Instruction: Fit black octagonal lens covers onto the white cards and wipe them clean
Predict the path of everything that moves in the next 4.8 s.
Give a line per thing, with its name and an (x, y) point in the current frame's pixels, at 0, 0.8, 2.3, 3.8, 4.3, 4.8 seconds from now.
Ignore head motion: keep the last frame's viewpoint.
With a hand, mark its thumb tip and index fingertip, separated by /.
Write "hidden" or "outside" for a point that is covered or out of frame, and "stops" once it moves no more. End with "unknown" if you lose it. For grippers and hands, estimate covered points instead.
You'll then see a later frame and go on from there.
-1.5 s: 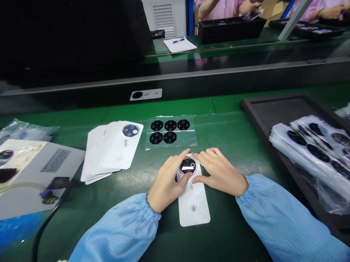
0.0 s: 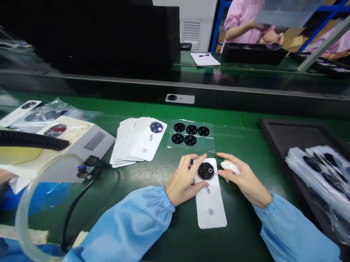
white phone back card with black lens cover: (210, 194) (207, 185) (292, 115) stops
white phone back card with octagonal camera ring: (149, 139) (149, 139) (147, 135) hidden hidden (208, 185)
small white wiping cloth: (230, 167) (227, 183) (244, 160) hidden hidden hidden
blue protective film: (156, 127) (156, 127) (152, 123) hidden hidden (207, 173)
left hand: (207, 182)/(207, 154) (201, 168)/(202, 170) (141, 132)/(135, 126) unknown
right hand: (218, 170)/(216, 157) (213, 184)/(217, 189) (233, 159)/(232, 154) unknown

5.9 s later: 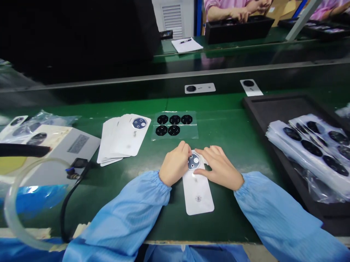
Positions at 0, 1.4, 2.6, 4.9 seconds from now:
white phone back card with octagonal camera ring: (197, 185) (198, 182) (203, 182) outside
blue protective film: (192, 161) (174, 168) (152, 163) (152, 163)
left hand: (188, 153)/(190, 156) (167, 165)/(169, 166) (202, 190)/(194, 153) outside
right hand: (195, 171)/(194, 152) (195, 170)/(194, 152) (202, 160)/(197, 148) unknown

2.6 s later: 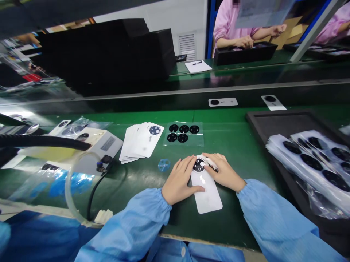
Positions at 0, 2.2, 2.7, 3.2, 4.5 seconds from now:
white phone back card with octagonal camera ring: (206, 186) outside outside (201, 213) (189, 198)
small white wiping cloth: (211, 163) hidden hidden hidden (217, 187)
left hand: (205, 192)/(199, 158) outside outside/(36, 254) (192, 180)/(176, 131) (182, 174)/(173, 131)

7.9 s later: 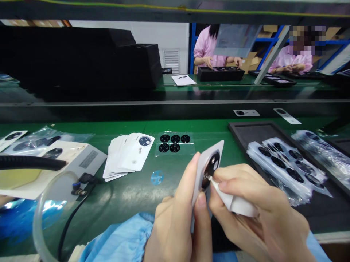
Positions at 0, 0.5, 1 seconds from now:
small white wiping cloth: (232, 199) (232, 199) (230, 190)
left hand: (196, 199)/(194, 160) (196, 196)/(195, 157) (199, 194)/(196, 152)
right hand: (222, 191)/(215, 189) (217, 189)/(214, 187) (216, 183)/(215, 183)

